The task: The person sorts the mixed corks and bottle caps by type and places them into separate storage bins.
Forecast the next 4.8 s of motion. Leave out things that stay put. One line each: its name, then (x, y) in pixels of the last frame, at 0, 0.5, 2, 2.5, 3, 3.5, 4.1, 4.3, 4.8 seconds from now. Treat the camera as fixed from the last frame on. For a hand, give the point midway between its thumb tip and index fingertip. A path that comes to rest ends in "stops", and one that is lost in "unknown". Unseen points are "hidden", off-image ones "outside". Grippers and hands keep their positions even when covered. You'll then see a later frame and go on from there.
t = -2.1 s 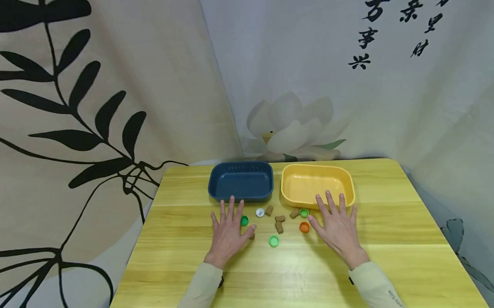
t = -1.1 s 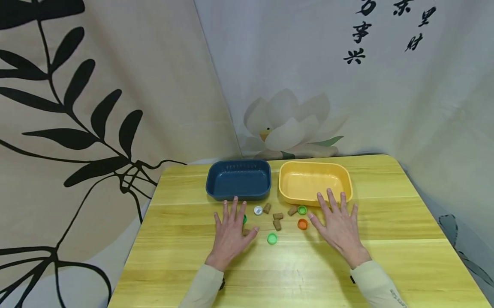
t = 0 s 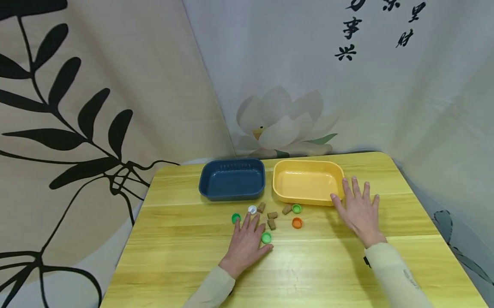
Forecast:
pale green bottle cap: (266, 238) (267, 238) (293, 186) (293, 191) (292, 195) stops
left hand: (264, 235) (261, 238) (287, 186) (288, 181) (258, 189) (231, 208) (233, 224) (232, 223) (226, 215)

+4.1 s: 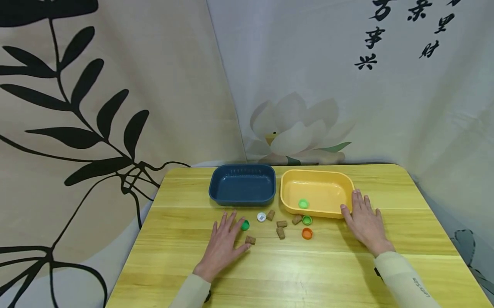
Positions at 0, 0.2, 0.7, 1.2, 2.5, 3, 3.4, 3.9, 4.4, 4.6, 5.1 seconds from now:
dark green bottle cap: (245, 225) (245, 225) (245, 225) (245, 225) (245, 224) (257, 214) (274, 203) (293, 197) (297, 194) (296, 195) (295, 190)
left hand: (243, 230) (241, 229) (235, 220) (236, 220) (242, 224) (255, 214) (272, 203) (290, 197) (292, 194) (293, 191) (275, 191)

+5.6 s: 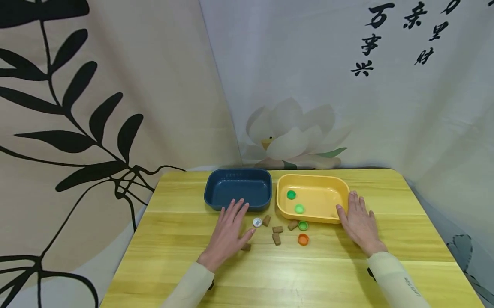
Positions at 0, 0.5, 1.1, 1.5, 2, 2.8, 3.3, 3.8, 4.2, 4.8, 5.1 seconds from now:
brown cork: (245, 247) (245, 247) (245, 247) (246, 246) (244, 244) (243, 205) (247, 195) (247, 199) (246, 203) stops
left hand: (246, 216) (236, 229) (242, 241) (242, 246) (238, 244) (238, 207) (242, 195) (251, 192) (277, 208) (279, 212) unknown

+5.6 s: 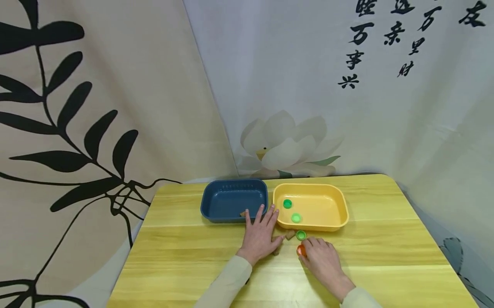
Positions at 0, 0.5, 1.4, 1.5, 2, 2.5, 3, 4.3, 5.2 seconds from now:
orange bottle cap: (302, 251) (315, 228) (314, 202) (312, 203) stops
lime green bottle cap: (301, 235) (301, 235) (301, 235) (301, 235) (301, 235) (301, 235) (301, 235) (299, 240) (311, 227)
right hand: (296, 249) (310, 228) (309, 202) (308, 203) (310, 203) (331, 202) (318, 217) (294, 242) (305, 229)

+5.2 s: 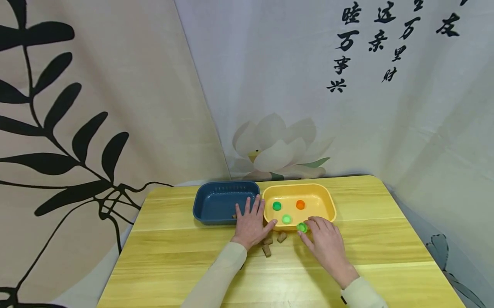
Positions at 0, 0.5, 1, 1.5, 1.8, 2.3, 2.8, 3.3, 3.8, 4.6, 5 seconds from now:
lime green bottle cap: (303, 228) (310, 209) (307, 207) (302, 208) (301, 213) stops
brown cork: (266, 251) (266, 251) (266, 251) (266, 251) (266, 251) (266, 251) (266, 251) (266, 251) (266, 251) (267, 250) (253, 246)
right hand: (297, 229) (306, 209) (302, 206) (297, 208) (297, 208) (297, 205) (291, 211) (294, 220) (294, 221) (283, 220) (284, 219)

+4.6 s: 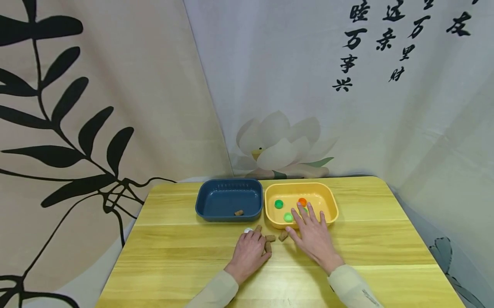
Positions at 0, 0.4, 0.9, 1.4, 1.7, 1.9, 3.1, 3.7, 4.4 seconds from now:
brown cork: (268, 247) (254, 243) (234, 212) (232, 202) (233, 203) (233, 204) stops
left hand: (261, 247) (249, 243) (229, 214) (227, 202) (228, 203) (228, 203) (256, 225) (268, 237) (265, 240)
right hand: (285, 219) (286, 218) (305, 215) (325, 210) stops

